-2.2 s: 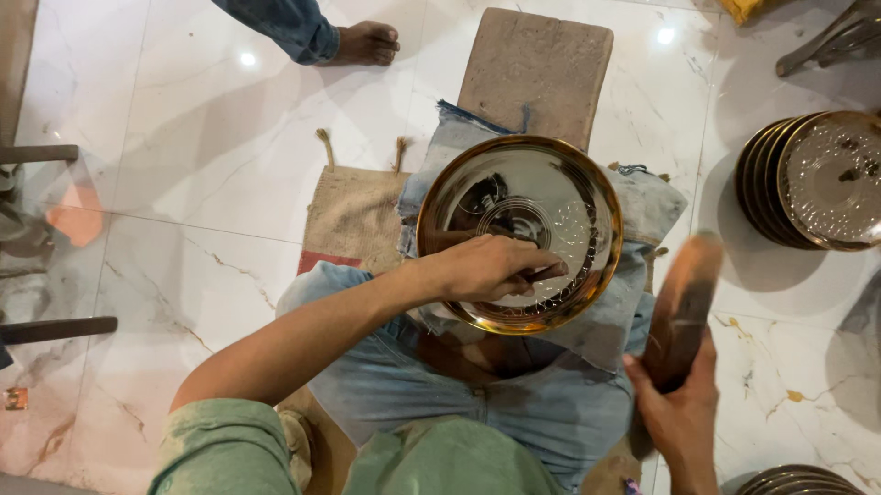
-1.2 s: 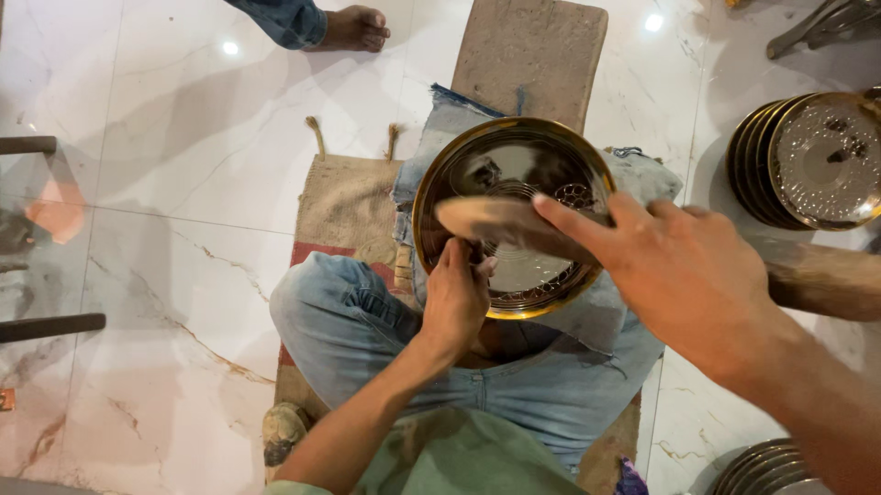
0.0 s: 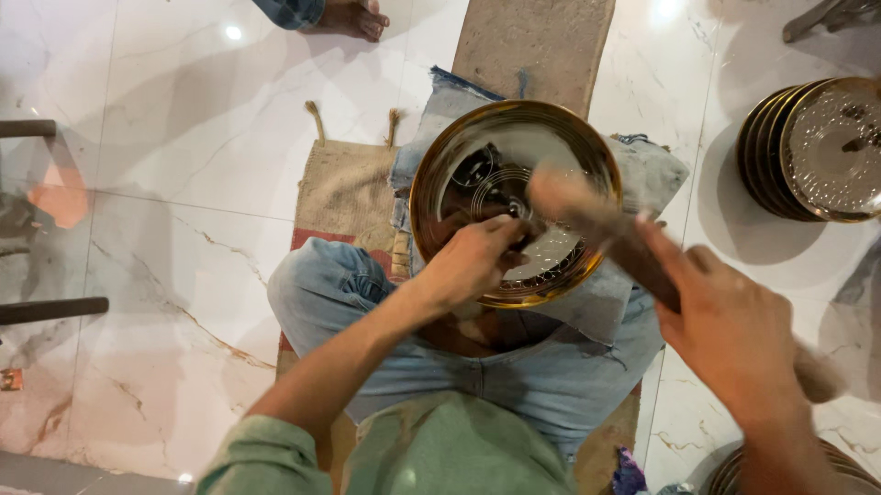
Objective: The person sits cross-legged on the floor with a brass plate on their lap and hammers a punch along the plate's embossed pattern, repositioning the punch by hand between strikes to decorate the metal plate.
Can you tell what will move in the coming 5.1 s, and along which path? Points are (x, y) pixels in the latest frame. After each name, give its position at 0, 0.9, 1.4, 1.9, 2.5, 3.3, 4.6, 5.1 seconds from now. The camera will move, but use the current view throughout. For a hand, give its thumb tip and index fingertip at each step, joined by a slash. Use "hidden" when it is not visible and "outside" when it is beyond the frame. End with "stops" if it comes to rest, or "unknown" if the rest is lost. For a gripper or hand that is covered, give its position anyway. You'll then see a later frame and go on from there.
long wooden mallet stick: (674, 279) (637, 342) (637, 308) (623, 215) (677, 232) (654, 234) (599, 258) (750, 353)
small metal punch: (515, 228) (549, 251) (543, 240) (472, 225) (467, 240) (500, 228) (468, 214) (553, 210)
left hand: (527, 258)/(532, 229) (531, 271)/(570, 243) (526, 258)/(562, 234) (485, 239)/(471, 228) (490, 244)/(472, 234) (506, 242)/(503, 224) (488, 216)/(475, 196) (548, 237)/(564, 195)
right hand: (642, 290)/(660, 212) (602, 357)/(672, 327) (616, 317)/(681, 272) (615, 232)/(554, 144) (637, 229)/(566, 163) (652, 254)/(603, 173) (570, 276)/(632, 231) (652, 323)/(765, 302)

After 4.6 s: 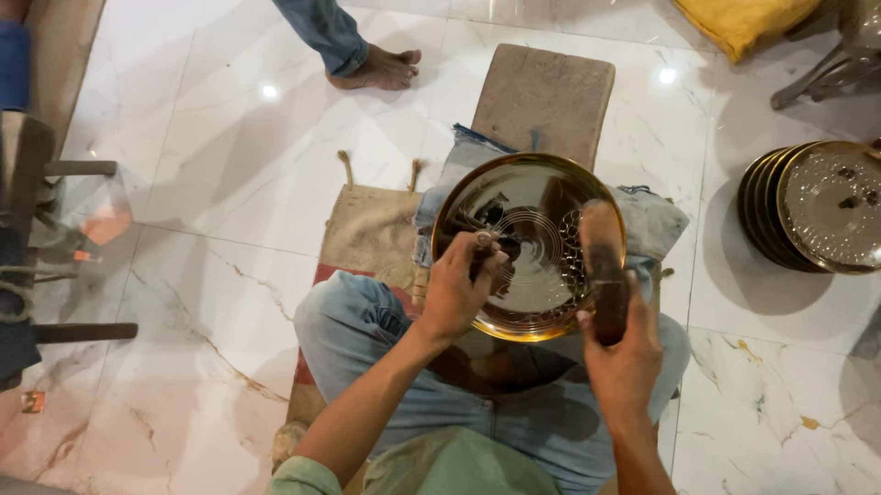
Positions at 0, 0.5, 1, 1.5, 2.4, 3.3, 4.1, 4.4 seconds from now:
long wooden mallet stick: (608, 300) (764, 396) (685, 331) (701, 295) (670, 348) (665, 268) (658, 396) (678, 377)
small metal punch: (483, 253) (564, 252) (576, 263) (559, 263) (578, 275) (516, 252) (569, 276) (575, 273)
left hand: (502, 256)/(490, 237) (559, 277)/(573, 239) (561, 285)/(583, 256) (556, 283)/(576, 255) (559, 295)/(597, 272) (528, 267)/(519, 245) (558, 293)/(589, 273) (555, 294)/(594, 267)
right hand: (581, 317)/(639, 274) (663, 365)/(774, 345) (668, 344)/(733, 299) (675, 337)/(702, 258) (649, 360)/(726, 325) (670, 293)/(641, 213) (628, 396)/(694, 366) (636, 381)/(719, 352)

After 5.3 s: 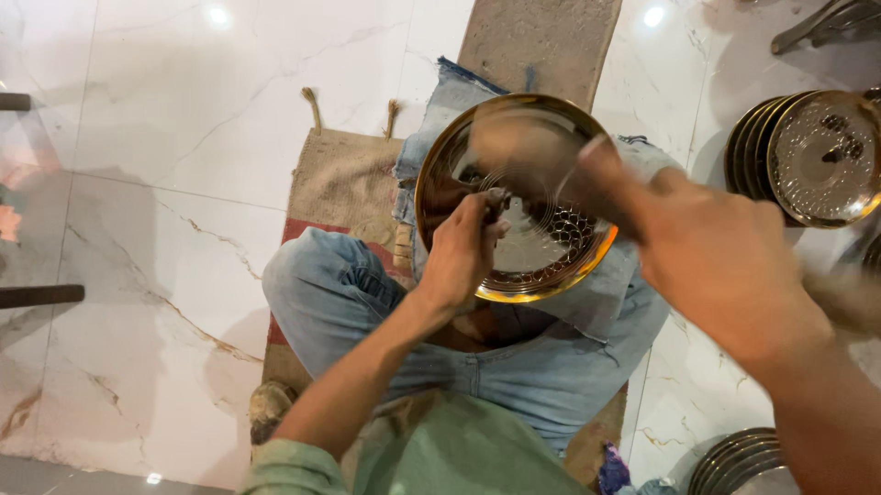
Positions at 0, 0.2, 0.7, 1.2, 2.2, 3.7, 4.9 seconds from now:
long wooden mallet stick: (661, 217) (654, 226) (692, 240) (650, 329) (644, 222) (650, 285) hidden
small metal punch: (491, 208) (470, 222) (533, 227) (533, 217) (481, 218) (444, 191) (69, 327)
left hand: (505, 224)/(493, 203) (493, 227)/(476, 222) (531, 249)/(548, 216) (535, 236)/(549, 193) (491, 234)/(479, 214) (477, 202)/(456, 174) (113, 311)/(75, 304)
right hand: (634, 223)/(599, 133) (611, 225)/(556, 135) (648, 290)/(672, 219) (607, 342)/(674, 303) (626, 234)/(585, 151) (594, 301)/(666, 264) (729, 403)/(803, 387)

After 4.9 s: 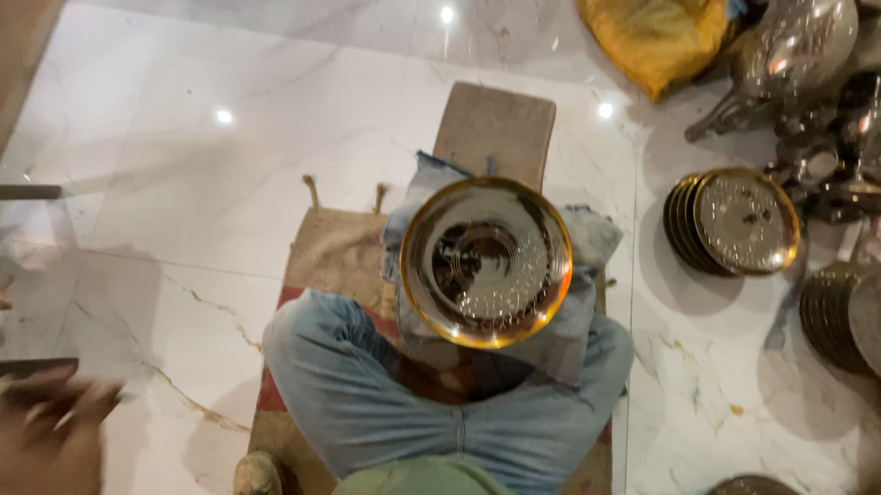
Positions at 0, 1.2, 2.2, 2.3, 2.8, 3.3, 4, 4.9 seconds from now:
long wooden mallet stick: hidden (608, 339) (562, 264) (609, 282) (542, 287) (545, 274) (616, 317) (594, 316)
small metal punch: (69, 395) (483, 264) (452, 273) (444, 286) (432, 317) (440, 308) (499, 298) (463, 276)
left hand: (112, 378)/(78, 372) (487, 287)/(490, 245) (461, 290)/(450, 272) (458, 291)/(444, 274) (445, 308)/(423, 290) (458, 301)/(444, 297) (492, 311)/(511, 286) (471, 296)/(462, 262)
right hand: (710, 450)/(773, 428) (583, 363)/(628, 304) (578, 293)/(527, 223) (566, 280)/(505, 223) (531, 293)/(444, 254) (542, 284)/(461, 245) (600, 338)/(612, 270) (581, 340)/(615, 279)

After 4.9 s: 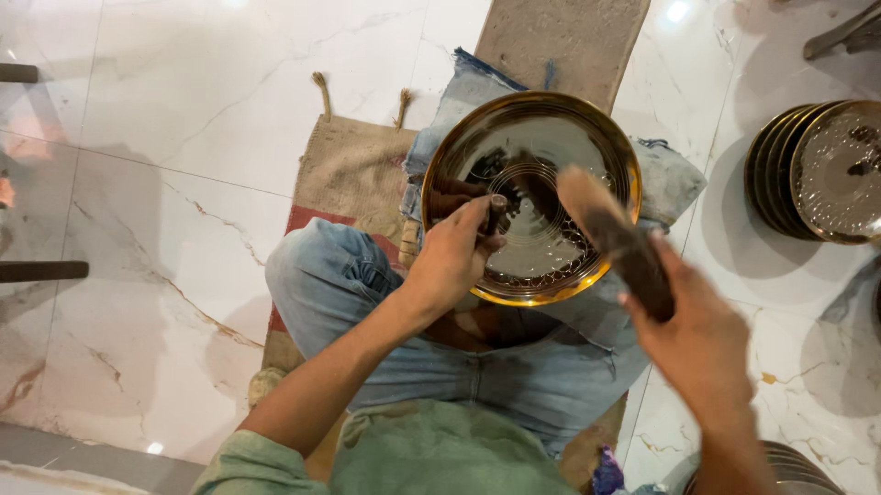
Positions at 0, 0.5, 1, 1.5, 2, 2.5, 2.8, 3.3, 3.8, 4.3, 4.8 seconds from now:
long wooden mallet stick: (641, 275) (622, 209) (671, 270) (692, 375) (607, 391) (675, 297) (636, 208) (662, 239) (660, 370) (659, 378) (694, 304)
small metal punch: (494, 214) (475, 223) (458, 246) (559, 268) (555, 288) (483, 235) (472, 239) (510, 238) (551, 287) (562, 279) (545, 250)
left hand: (500, 238)/(495, 197) (485, 242)/(476, 225) (478, 246)/(458, 236) (536, 289)/(579, 257) (530, 300)/(575, 285) (506, 249)/(490, 217) (494, 251)/(474, 224) (501, 261)/(522, 227) (527, 304)/(553, 289) (539, 296)/(583, 273) (529, 269)/(560, 241)
right hand: (620, 298)/(677, 236) (623, 243)/(586, 143) (636, 266)/(545, 192) (616, 372)/(683, 350) (597, 413)/(628, 375) (626, 341)/(685, 269) (616, 248)/(645, 149) (663, 281)/(667, 202) (602, 375)/(661, 351) (611, 377)/(691, 360) (633, 331)/(687, 274)

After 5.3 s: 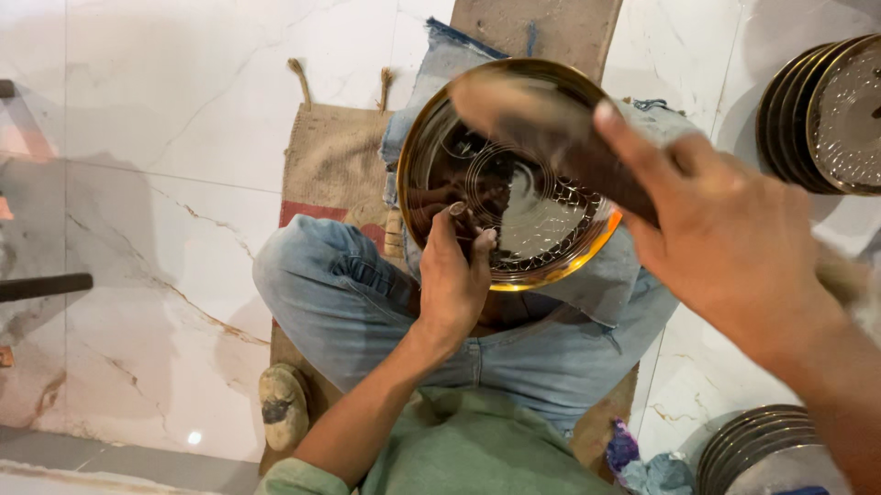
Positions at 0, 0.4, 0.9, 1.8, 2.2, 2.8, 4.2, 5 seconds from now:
long wooden mallet stick: (647, 186) (681, 210) (643, 308) (706, 318) (692, 256) (621, 175) (699, 320) (660, 212)
small metal punch: (464, 226) (480, 232) (554, 255) (563, 249) (506, 217) (461, 226) (566, 232) (487, 211)
left hand: (489, 233)/(463, 211) (496, 233)/(484, 204) (530, 270)/(559, 243) (546, 265)/(583, 241) (508, 234)/(516, 199) (488, 228)/(464, 218) (541, 252)/(584, 222) (500, 219)/(485, 206)
right hand: (622, 212)/(605, 115) (639, 219)/(577, 135) (629, 327)/(680, 278) (631, 326)/(708, 290) (683, 270)/(663, 184) (614, 210)/(566, 105) (645, 332)/(722, 309) (670, 233)/(598, 152)

